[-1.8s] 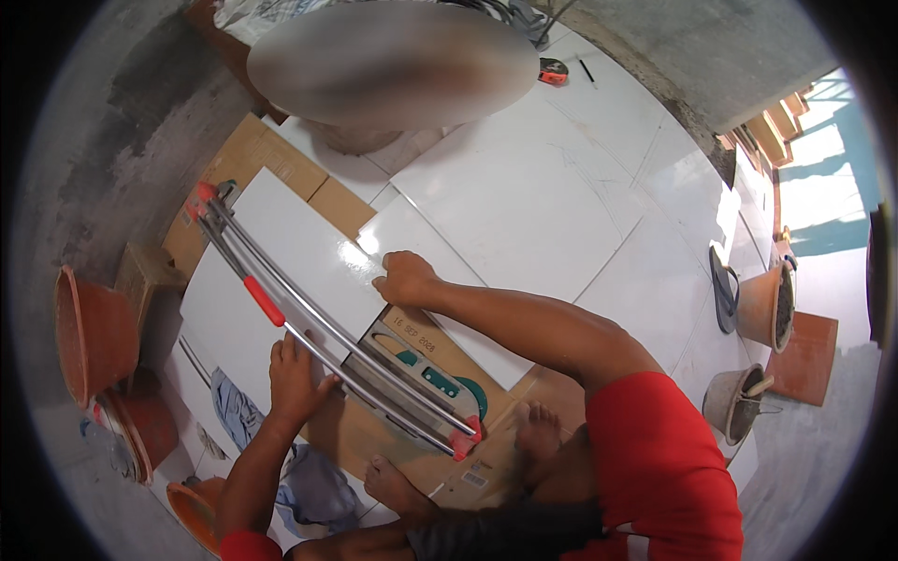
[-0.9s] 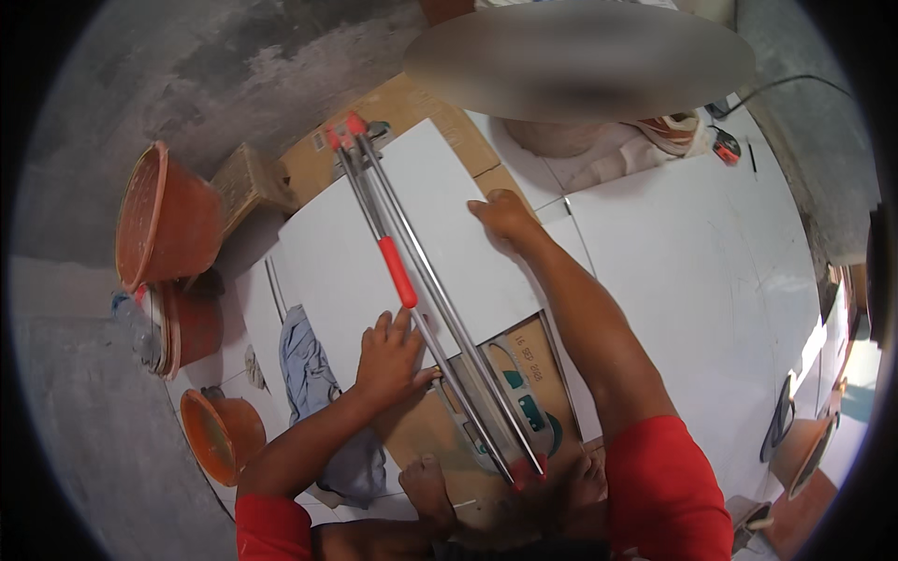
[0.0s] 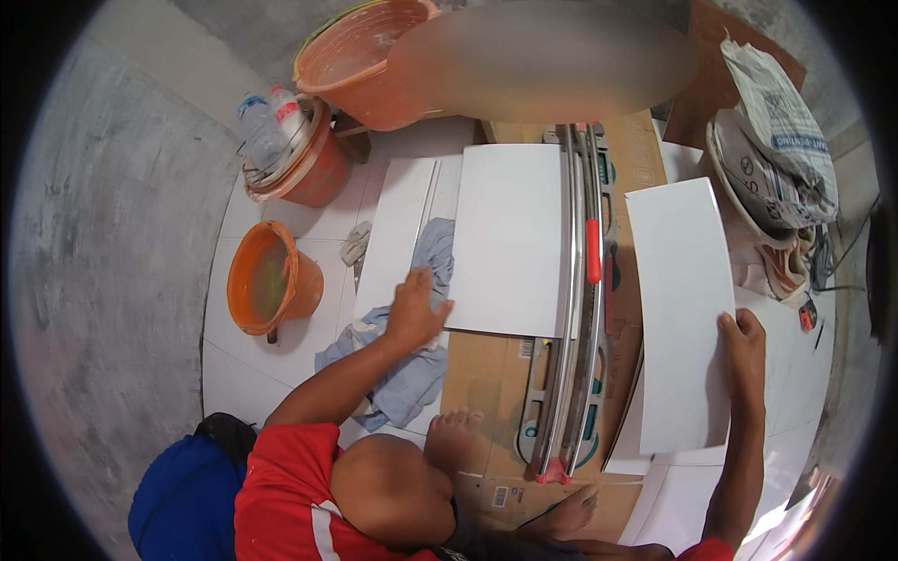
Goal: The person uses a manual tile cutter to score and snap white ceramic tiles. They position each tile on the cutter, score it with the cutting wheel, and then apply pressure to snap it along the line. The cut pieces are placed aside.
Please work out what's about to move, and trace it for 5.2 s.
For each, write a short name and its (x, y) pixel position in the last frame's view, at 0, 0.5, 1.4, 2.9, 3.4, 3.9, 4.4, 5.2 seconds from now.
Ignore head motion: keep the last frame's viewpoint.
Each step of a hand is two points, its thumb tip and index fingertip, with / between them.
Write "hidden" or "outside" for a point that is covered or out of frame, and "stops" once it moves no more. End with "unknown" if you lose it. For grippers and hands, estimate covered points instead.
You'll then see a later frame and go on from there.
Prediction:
narrow white tile strip: (683, 311) (477, 300) (376, 231) (387, 222) (404, 212) (400, 198) stops
light blue cloth: (404, 344) (400, 350) (400, 343) (425, 350) stops
left hand: (448, 305)/(423, 269) (390, 242)/(404, 247) (338, 211)/(348, 220) (372, 214)/(345, 215) (401, 235)/(364, 209) (413, 225)/(394, 196) (451, 315)/(443, 281) (470, 204)/(455, 211)
right hand: (724, 316)/(723, 326) (546, 290)/(547, 303) (405, 365)/(410, 362) (419, 387)/(421, 381) (563, 463)/(567, 454) (606, 469)/(611, 457) (524, 375)/(509, 380) (523, 326)/(513, 332)

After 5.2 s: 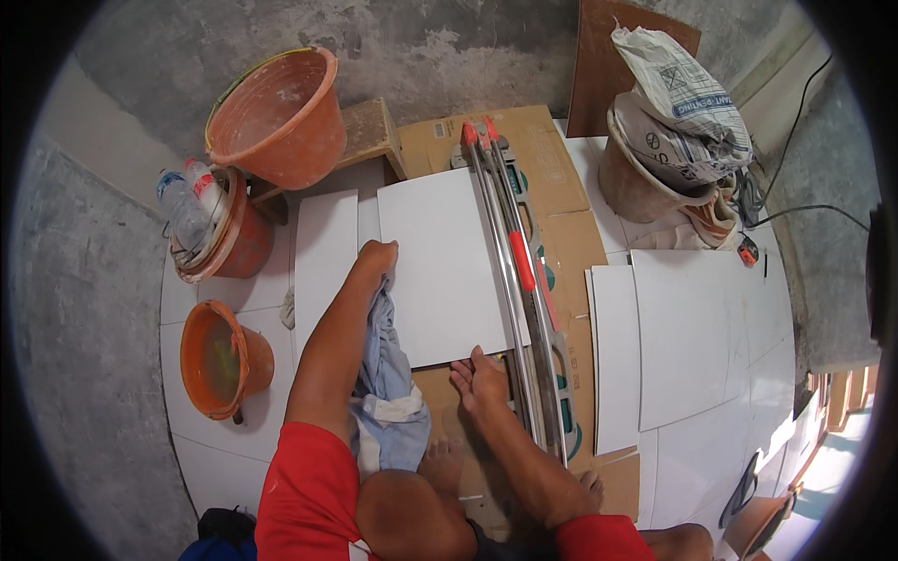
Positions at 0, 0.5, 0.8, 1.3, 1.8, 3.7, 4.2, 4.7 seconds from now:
wide white cut tile with brown back: (442, 266) (436, 266) (442, 267) (436, 270) (438, 272) (693, 312) (773, 313) (797, 371)
manual tile cutter with red handle: (522, 288) (522, 288) (522, 288) (522, 288) (523, 286) (523, 309) stops
right hand: (476, 347)/(469, 355) (466, 347)/(461, 353) (469, 352)/(466, 353) (493, 357)/(501, 343) (518, 234)/(516, 233) (735, 285)/(721, 250) (798, 317)/(792, 281) (821, 379)/(809, 349)

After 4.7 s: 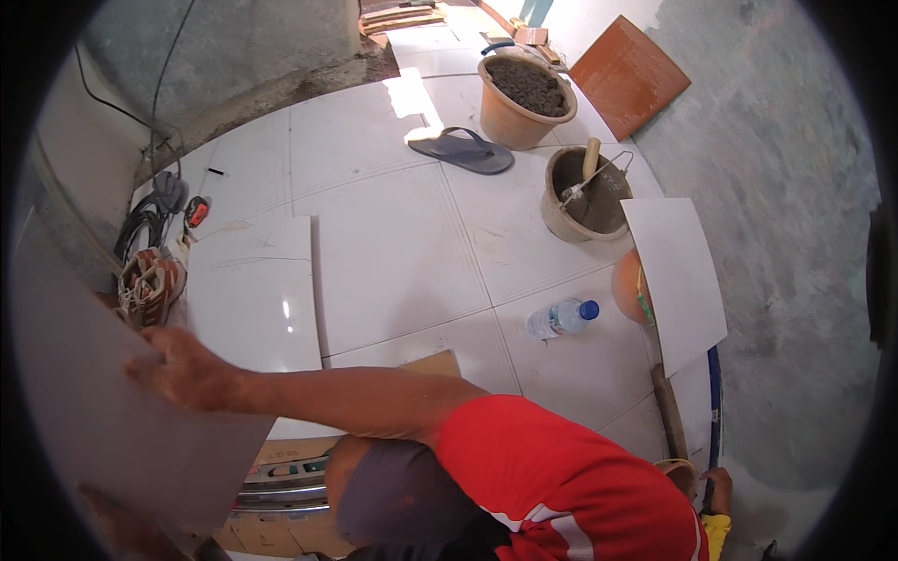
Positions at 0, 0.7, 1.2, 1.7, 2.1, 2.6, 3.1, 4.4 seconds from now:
wide white cut tile with brown back: (133, 428) (168, 391) (179, 368) (201, 389) (200, 397) (157, 397) (122, 485) hidden
right hand: (119, 376)/(122, 365) (183, 345)/(195, 342) (225, 309)/(224, 301) (236, 326)/(238, 317) (240, 324)/(243, 314) (191, 270)/(175, 247) (113, 456)/(90, 435) unknown

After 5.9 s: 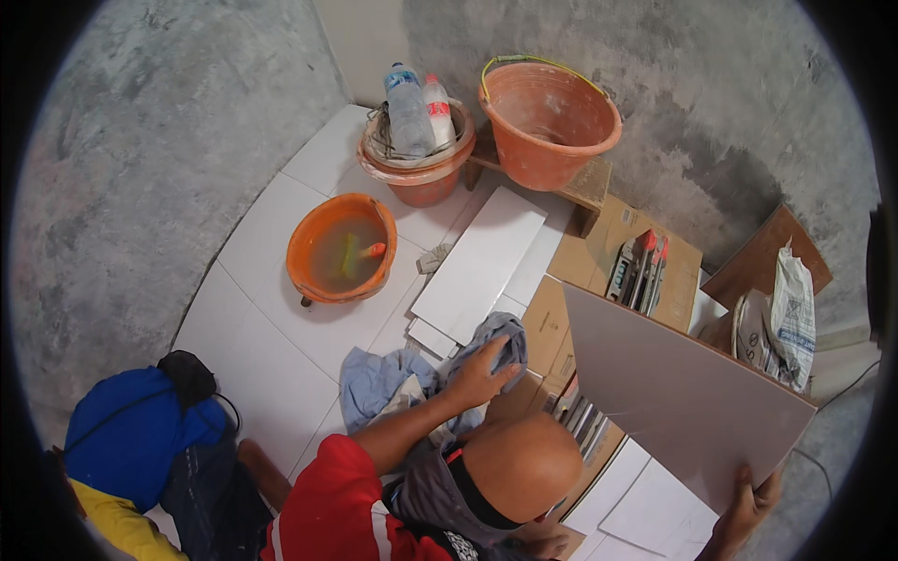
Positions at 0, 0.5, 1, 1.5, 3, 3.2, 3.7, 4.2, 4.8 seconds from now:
wide white cut tile with brown back: (673, 400) (679, 395) (667, 437) (737, 349) (320, 166) (229, 215) (236, 304) (269, 336) (281, 337)
left hand: (517, 370)/(505, 338) (516, 326)/(488, 276) (602, 348)/(616, 345) (645, 316)/(660, 300) (293, 234)/(322, 225) (201, 284)/(222, 285) (221, 365)/(238, 372) (245, 386)/(263, 395) (259, 384)/(276, 396)
right hand: (748, 466)/(754, 451) (732, 480)/(744, 465) (686, 503)/(697, 505) (724, 485)/(740, 451) (673, 394)/(680, 365) (660, 391)/(663, 375) (657, 401)/(657, 394) (666, 404)/(663, 400) (672, 401)/(669, 399)

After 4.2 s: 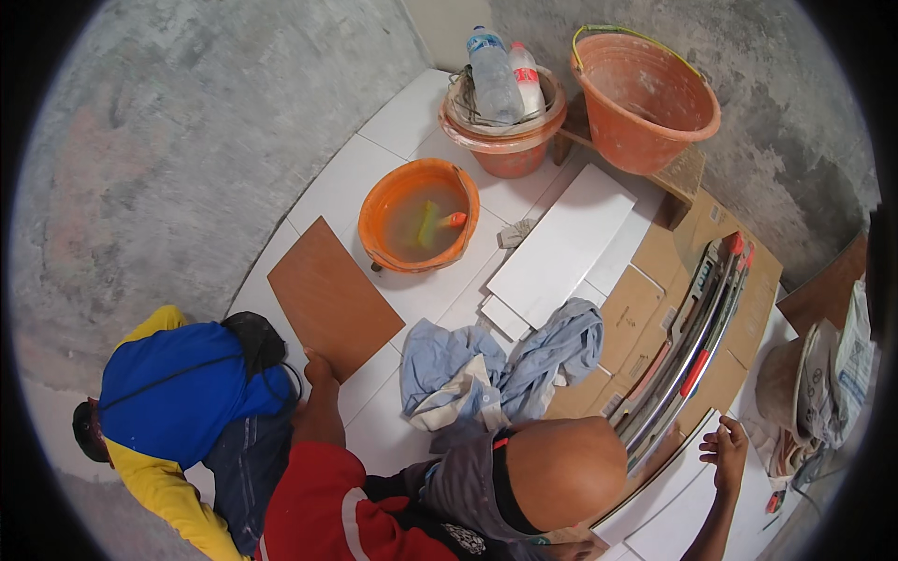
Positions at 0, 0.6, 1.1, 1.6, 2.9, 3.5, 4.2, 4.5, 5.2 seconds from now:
large white tile with pencil marks: (676, 526) (676, 526) (676, 526) (676, 526) (676, 526) (676, 526) (676, 526) (707, 513) (701, 504)
left hand: (301, 346)/(319, 356) (317, 345)/(333, 358) (315, 340)/(331, 353) (319, 326)/(335, 338) (499, 320)/(491, 313) (491, 319)/(484, 312) (572, 313)/(568, 303) (696, 455)/(688, 444) (679, 483)/(669, 475)
right hand: (722, 424)/(719, 418) (728, 422)/(725, 419) (729, 423)/(726, 418) (726, 427)/(724, 424) (726, 499)/(724, 497) (732, 552)/(727, 554) outside outside (702, 555)/outside

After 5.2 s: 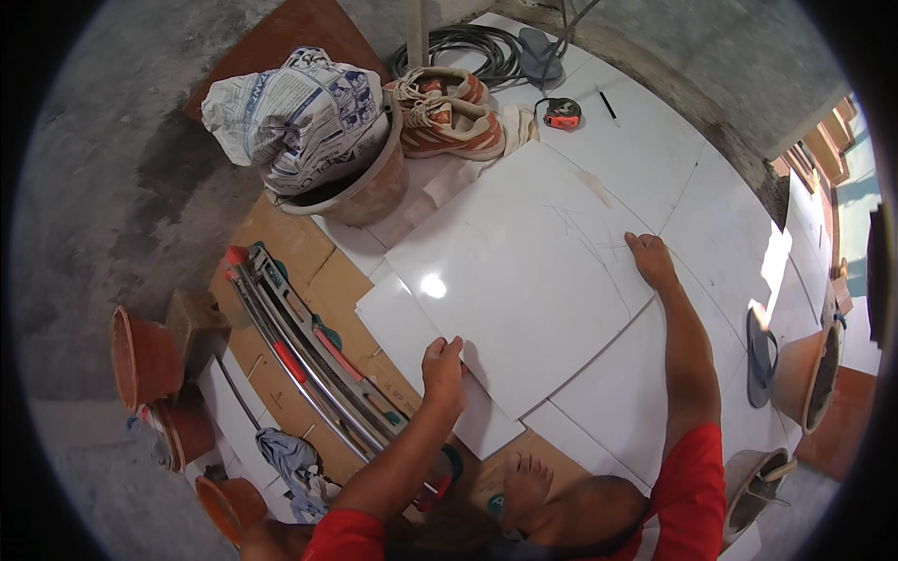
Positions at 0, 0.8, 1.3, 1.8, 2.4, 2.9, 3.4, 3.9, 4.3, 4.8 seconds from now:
large white tile with pencil marks: (522, 273) (492, 241) (230, 336) (296, 439) (314, 422) (316, 412) (324, 421) (322, 396) (315, 375) (300, 375)
left hand: (458, 337)/(454, 342) (329, 313)/(370, 294) (175, 441)/(188, 418) (219, 484)/(232, 482) (230, 445)/(249, 452) (234, 428)/(253, 436) (239, 438)/(259, 447) (244, 427)/(266, 431) (253, 416)/(261, 415) (258, 416)/(250, 420)
right hand: (628, 233)/(638, 256) (709, 300)/(689, 302) (286, 343)/(327, 353) (359, 452)/(377, 449) (363, 463)/(382, 455) (378, 481)/(398, 467) (340, 365)/(352, 387) (329, 322)/(347, 340) (306, 288)/(334, 294) (304, 360)/(315, 333)

